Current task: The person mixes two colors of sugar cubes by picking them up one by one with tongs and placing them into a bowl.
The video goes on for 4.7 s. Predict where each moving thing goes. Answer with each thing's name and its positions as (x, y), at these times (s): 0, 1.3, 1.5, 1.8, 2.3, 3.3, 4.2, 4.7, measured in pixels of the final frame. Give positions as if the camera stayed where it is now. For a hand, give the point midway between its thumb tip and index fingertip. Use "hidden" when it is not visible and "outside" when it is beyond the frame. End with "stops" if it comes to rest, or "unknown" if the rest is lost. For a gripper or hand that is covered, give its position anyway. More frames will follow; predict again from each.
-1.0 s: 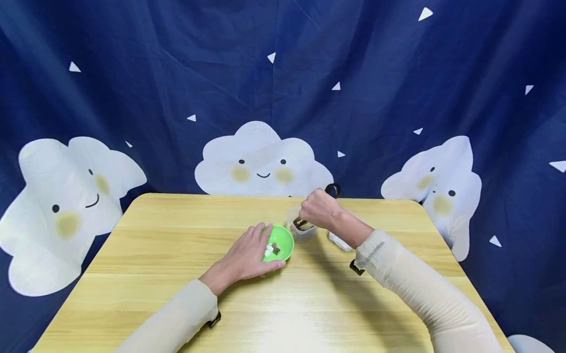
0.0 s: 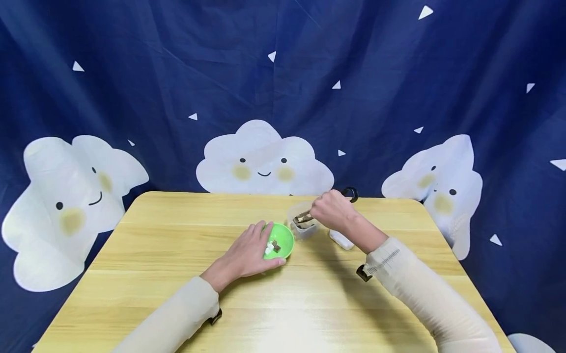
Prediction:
metal tongs with black handle: (324, 208) (344, 213) (345, 214) (346, 220) (342, 230) (335, 237) (334, 239) (339, 239)
brown sugar cube: (296, 220) (304, 213) (304, 214) (304, 217) (295, 226) (289, 234) (275, 243) (275, 243)
right hand: (323, 209) (338, 218) (340, 219) (340, 225) (336, 235) (327, 244) stops

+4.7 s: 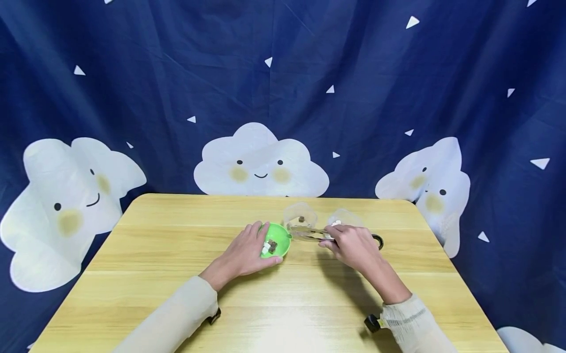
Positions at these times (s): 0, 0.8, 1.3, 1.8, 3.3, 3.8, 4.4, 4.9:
metal tongs with black handle: (334, 237) (345, 230) (363, 231) (380, 236) (400, 264) (400, 268) stops
right hand: (322, 240) (345, 230) (361, 229) (376, 234) (397, 262) (397, 268) stops

